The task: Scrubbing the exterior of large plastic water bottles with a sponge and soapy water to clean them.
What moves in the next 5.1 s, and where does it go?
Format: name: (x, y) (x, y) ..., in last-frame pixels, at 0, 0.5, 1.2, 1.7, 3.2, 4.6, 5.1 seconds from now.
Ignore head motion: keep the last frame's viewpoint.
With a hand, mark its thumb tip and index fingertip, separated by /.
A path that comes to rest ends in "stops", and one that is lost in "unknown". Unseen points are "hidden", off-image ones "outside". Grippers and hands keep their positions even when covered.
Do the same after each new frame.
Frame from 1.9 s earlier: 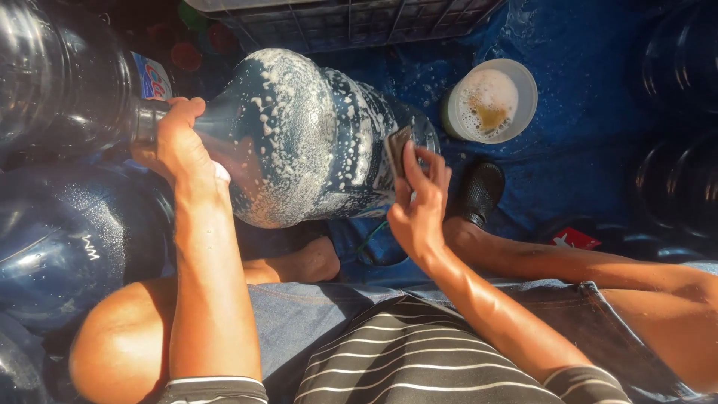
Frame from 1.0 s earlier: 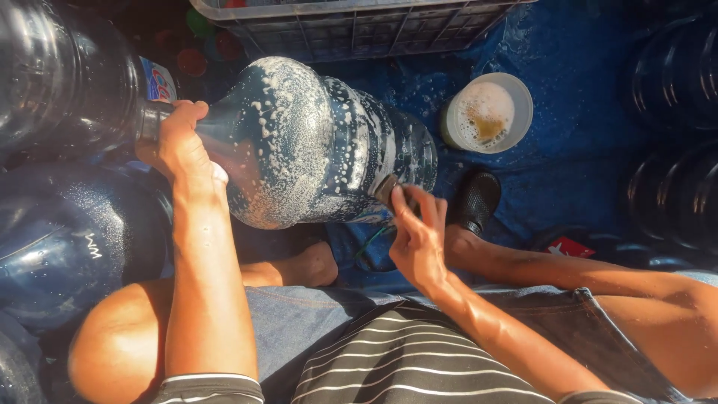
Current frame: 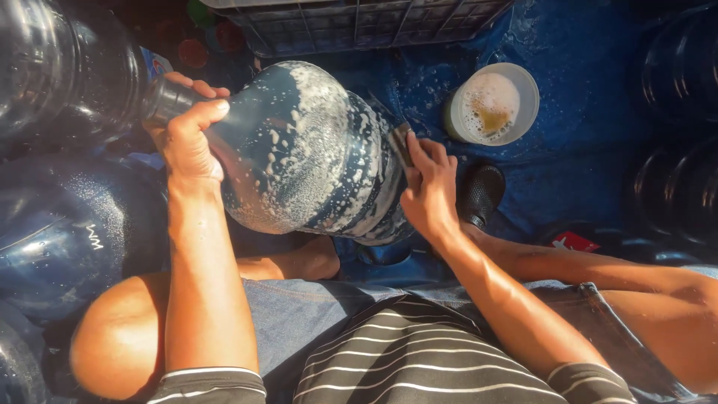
large soapy clear plastic water bottle: (301, 150) (300, 151) (306, 156) (316, 162) (318, 131) (315, 125) (309, 142)
dark scouring sponge: (403, 147) (402, 169) (402, 138) (450, 109) (403, 135) (397, 155) (401, 125)
left hand: (212, 110)/(187, 86) (213, 116)/(189, 87) (229, 119)/(203, 85) (239, 147)/(203, 105) (227, 116)/(190, 99) (211, 107)/(194, 101) (226, 124)/(192, 102)
right hand: (413, 186)/(404, 145) (414, 201)/(403, 159) (418, 174)/(408, 137) (455, 137)/(455, 110) (391, 165)/(400, 124) (402, 173)/(402, 134) (412, 154)/(405, 116)

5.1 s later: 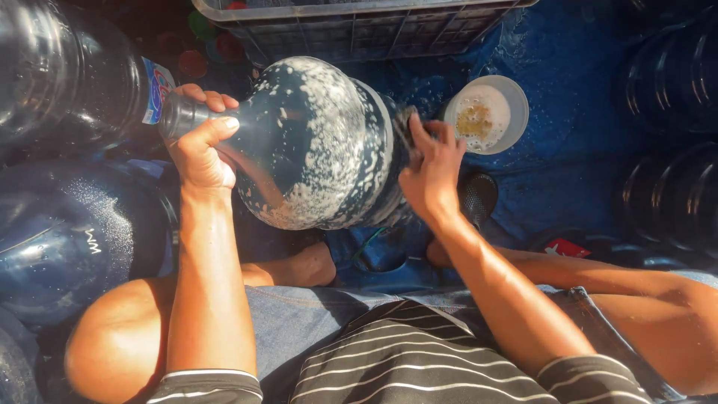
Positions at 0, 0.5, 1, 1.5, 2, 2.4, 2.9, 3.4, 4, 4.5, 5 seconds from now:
large soapy clear plastic water bottle: (314, 144) (318, 147) (317, 150) (323, 167) (316, 143) (315, 141) (305, 142) (313, 150) (312, 134) (309, 130) (307, 125)
dark scouring sponge: (405, 129) (409, 122) (412, 135) (402, 140) (410, 148) (420, 143) (400, 122) (408, 166) (399, 158) (410, 128) (399, 142)
left hand: (232, 125)/(199, 102) (242, 133)/(205, 105) (249, 117)/(206, 88) (250, 109)/(216, 94) (262, 136)/(220, 106) (238, 128)/(200, 97) (234, 137)/(190, 106) (249, 142)/(209, 109) (228, 124)/(185, 95) (201, 109)/(187, 104) (198, 100)/(185, 96)
right hand: (415, 157)/(409, 120) (414, 156)/(411, 118) (409, 168)/(413, 131) (399, 166)/(403, 134) (405, 181)/(414, 143) (417, 178)/(422, 137) (414, 152)/(403, 110) (406, 178)/(409, 139) (396, 184)/(406, 144) (409, 160)/(420, 122) (392, 178)/(399, 142)

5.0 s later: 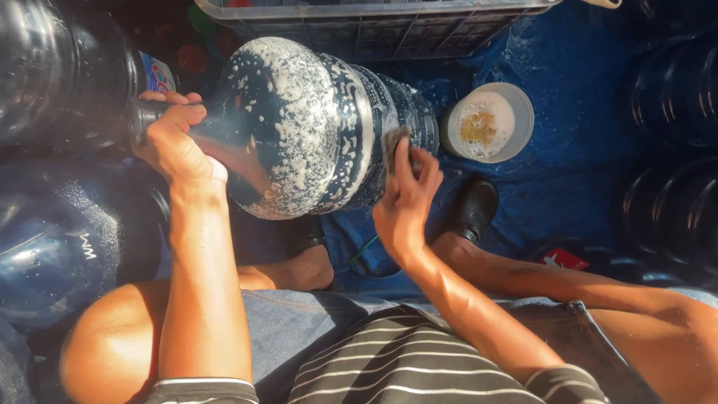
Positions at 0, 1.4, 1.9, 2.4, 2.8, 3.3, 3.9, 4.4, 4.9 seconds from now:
large soapy clear plastic water bottle: (303, 130) (305, 137) (305, 144) (332, 159) (316, 148) (320, 153) (318, 157) (314, 148) (311, 145)
dark scouring sponge: (395, 147) (397, 133) (398, 164) (487, 112) (480, 113) (463, 133) (481, 113) (405, 188) (404, 171)
left hand: (192, 106)/(179, 102) (225, 127)/(188, 110) (234, 134)/(197, 109) (258, 166)/(223, 130) (204, 98)/(182, 93) (200, 101)/(190, 105) (219, 119)/(186, 108) (203, 117)/(183, 116) (195, 118)/(172, 122)
right hand: (387, 183)/(395, 147) (387, 152)/(404, 119) (389, 183)/(403, 145) (484, 127)/(488, 112) (479, 119)/(483, 107) (461, 122)/(466, 120) (478, 122)/(478, 113) (396, 190)/(417, 160) (392, 171)/(402, 143)

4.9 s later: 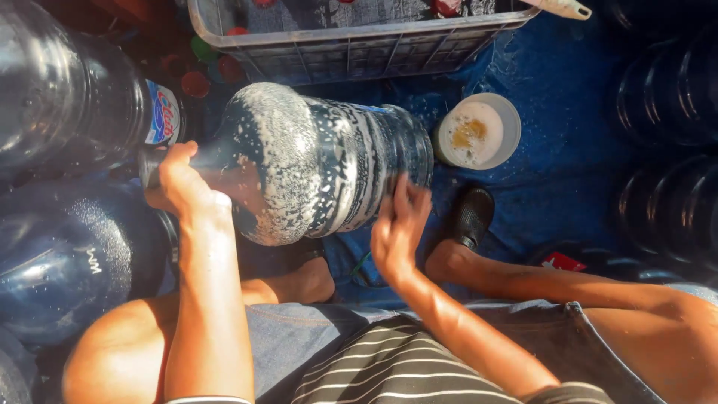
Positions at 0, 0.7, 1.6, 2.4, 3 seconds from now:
dark scouring sponge: (396, 187) (403, 134) (401, 158) (407, 186) (400, 147)
left hand: (192, 145)/(170, 150) (197, 131)/(177, 132) (186, 134)/(161, 140) (196, 139)/(180, 121) (190, 137)/(176, 121)
right hand: (385, 188)/(393, 161) (412, 146)/(403, 126) (416, 181)/(403, 153) (414, 197)/(405, 169) (413, 170)/(402, 141)

